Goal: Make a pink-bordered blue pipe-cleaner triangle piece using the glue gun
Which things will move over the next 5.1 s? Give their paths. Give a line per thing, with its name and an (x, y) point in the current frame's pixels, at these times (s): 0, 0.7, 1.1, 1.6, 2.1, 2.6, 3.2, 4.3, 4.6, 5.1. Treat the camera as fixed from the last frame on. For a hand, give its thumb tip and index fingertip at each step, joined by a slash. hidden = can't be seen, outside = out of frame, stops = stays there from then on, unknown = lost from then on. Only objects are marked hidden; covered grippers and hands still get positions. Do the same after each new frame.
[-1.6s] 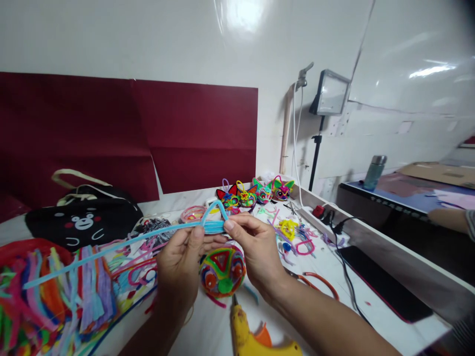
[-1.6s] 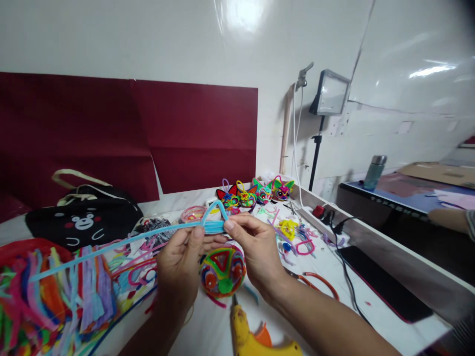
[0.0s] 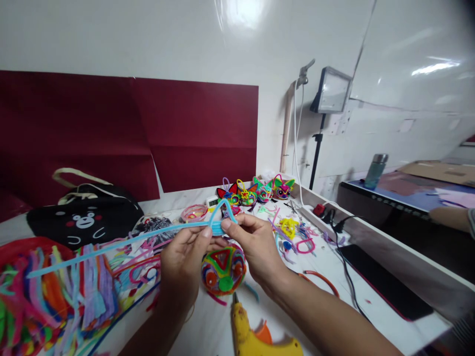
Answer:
light blue pipe-cleaner triangle: (217, 223) (219, 223) (220, 223) (220, 223) (219, 224) (224, 222) (225, 223) (228, 230) stops
left hand: (213, 229)/(212, 227) (215, 230)/(211, 231) (214, 228)/(210, 229) (214, 230)/(210, 231) (213, 228)/(207, 229) (216, 231)/(211, 230) (217, 233)/(213, 231) (213, 249)/(222, 238) (216, 232)/(212, 231) (222, 235)/(212, 232)
right hand: (222, 223)/(223, 229) (223, 223)/(223, 223) (225, 222)/(223, 225) (224, 224)/(221, 227) (224, 227)/(222, 232) (220, 230)/(221, 233) (221, 231)/(223, 235) (221, 238)/(222, 240) (215, 237)/(220, 240) (220, 240)/(221, 240)

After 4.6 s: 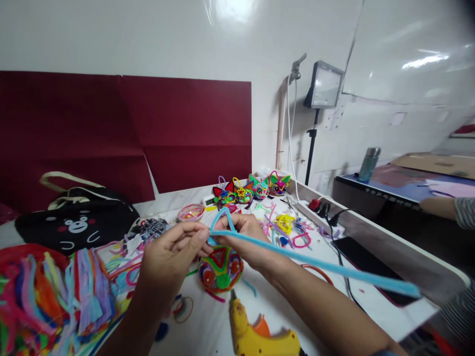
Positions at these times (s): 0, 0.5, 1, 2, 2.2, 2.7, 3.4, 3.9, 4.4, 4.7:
light blue pipe-cleaner triangle: (220, 230) (219, 231) (220, 233) (215, 231) (210, 227) stops
right hand: (209, 236)/(215, 239) (214, 239)/(215, 239) (209, 251)/(217, 224) (215, 245)/(217, 213) (228, 233)/(219, 216) (213, 232)/(213, 231) (214, 222)/(220, 221) stops

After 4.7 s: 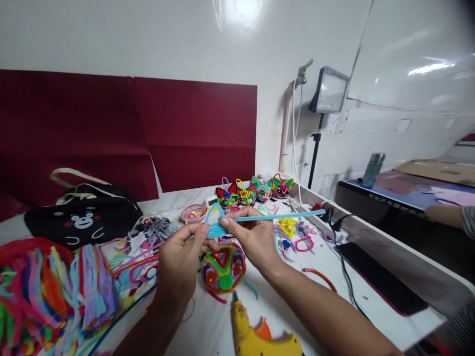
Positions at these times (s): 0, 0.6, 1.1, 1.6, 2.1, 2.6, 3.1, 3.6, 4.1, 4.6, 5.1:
left hand: (210, 226)/(209, 229) (204, 225)/(203, 229) (219, 228)/(214, 222) (217, 228)/(216, 221) (215, 226)/(216, 224) (220, 231)/(222, 231) (220, 231)/(220, 228) (213, 226)/(210, 219) (210, 229)/(200, 223) (210, 229)/(199, 224) (216, 224)/(205, 221)
right hand: (221, 220)/(227, 221) (225, 217)/(226, 222) (223, 218)/(224, 221) (220, 223)/(221, 224) (219, 225)/(220, 227) (219, 228)/(223, 235) (218, 232)/(223, 226) (214, 231)/(216, 226) (212, 234)/(215, 228) (213, 234)/(217, 230) (217, 229)/(219, 229)

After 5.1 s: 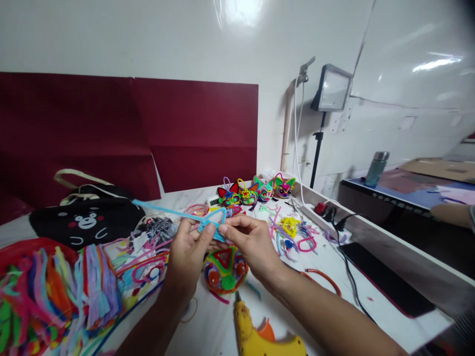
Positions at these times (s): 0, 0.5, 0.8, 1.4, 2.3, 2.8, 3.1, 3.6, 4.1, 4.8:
light blue pipe-cleaner triangle: (215, 224) (218, 208) (219, 203) (219, 207) (218, 208) (222, 209) (224, 210) (224, 210) (226, 211) (224, 215)
left hand: (218, 224)/(207, 221) (212, 208)/(207, 207) (214, 203)/(209, 205) (212, 205)/(209, 207) (215, 208)/(212, 209) (216, 208)/(214, 210) (217, 210)/(215, 209) (215, 210)/(214, 209) (215, 217)/(220, 213) (220, 214)/(215, 213)
right hand: (219, 229)/(221, 230) (219, 211)/(227, 210) (222, 200)/(226, 205) (223, 202)/(228, 209) (217, 207)/(223, 211) (220, 207)/(224, 213) (221, 210)/(224, 215) (224, 212)/(225, 216) (224, 216)/(225, 219) (218, 218)/(224, 219)

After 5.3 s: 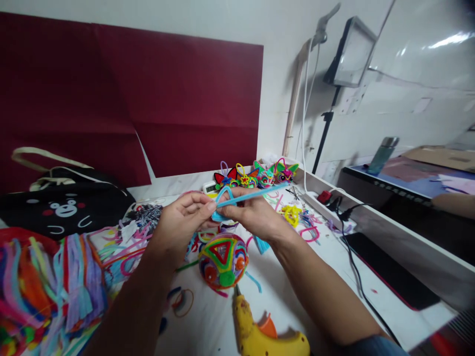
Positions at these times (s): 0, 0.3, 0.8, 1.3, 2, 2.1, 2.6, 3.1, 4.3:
light blue pipe-cleaner triangle: (222, 207) (222, 206) (222, 209) (216, 205) (214, 205) (212, 205) (210, 201) (212, 198) (206, 204)
left hand: (221, 205)/(211, 204) (220, 204)/(219, 207) (221, 208)/(219, 210) (214, 201)/(209, 201) (209, 199)/(203, 199) (207, 197)/(199, 197) (201, 195)/(189, 195) (202, 193)/(195, 194) (213, 196)/(212, 192)
right hand: (217, 211)/(221, 212) (214, 212)/(226, 197) (212, 216)/(223, 194) (215, 196)/(228, 194) (218, 194)/(226, 195) (220, 193)/(226, 197) (223, 199)/(227, 201) (223, 195)/(231, 196) (215, 200)/(220, 199)

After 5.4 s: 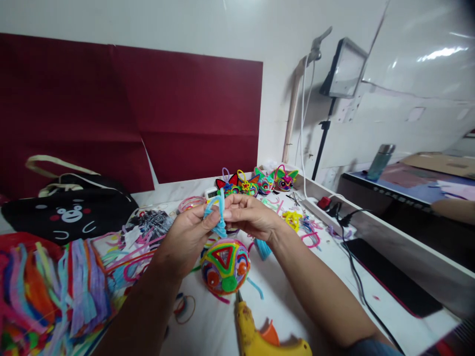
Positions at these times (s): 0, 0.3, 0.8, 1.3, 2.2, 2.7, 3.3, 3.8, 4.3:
light blue pipe-cleaner triangle: (216, 215) (210, 212) (209, 208) (210, 207) (211, 208) (216, 209) (221, 210) (223, 213) (219, 215)
left hand: (226, 210)/(230, 206) (219, 208)/(220, 204) (213, 205)/(217, 207) (214, 204)/(203, 200) (203, 198)/(203, 198) (212, 203)/(208, 201) (214, 205)/(212, 209) (214, 218)/(218, 207) (212, 208)/(212, 207)
right hand: (222, 219)/(227, 211) (216, 211)/(220, 211) (215, 211)/(214, 215) (216, 210)/(215, 217) (218, 206)/(222, 213) (217, 207)/(224, 211) (218, 207)/(225, 213) (219, 207)/(230, 216) (215, 213)/(223, 215)

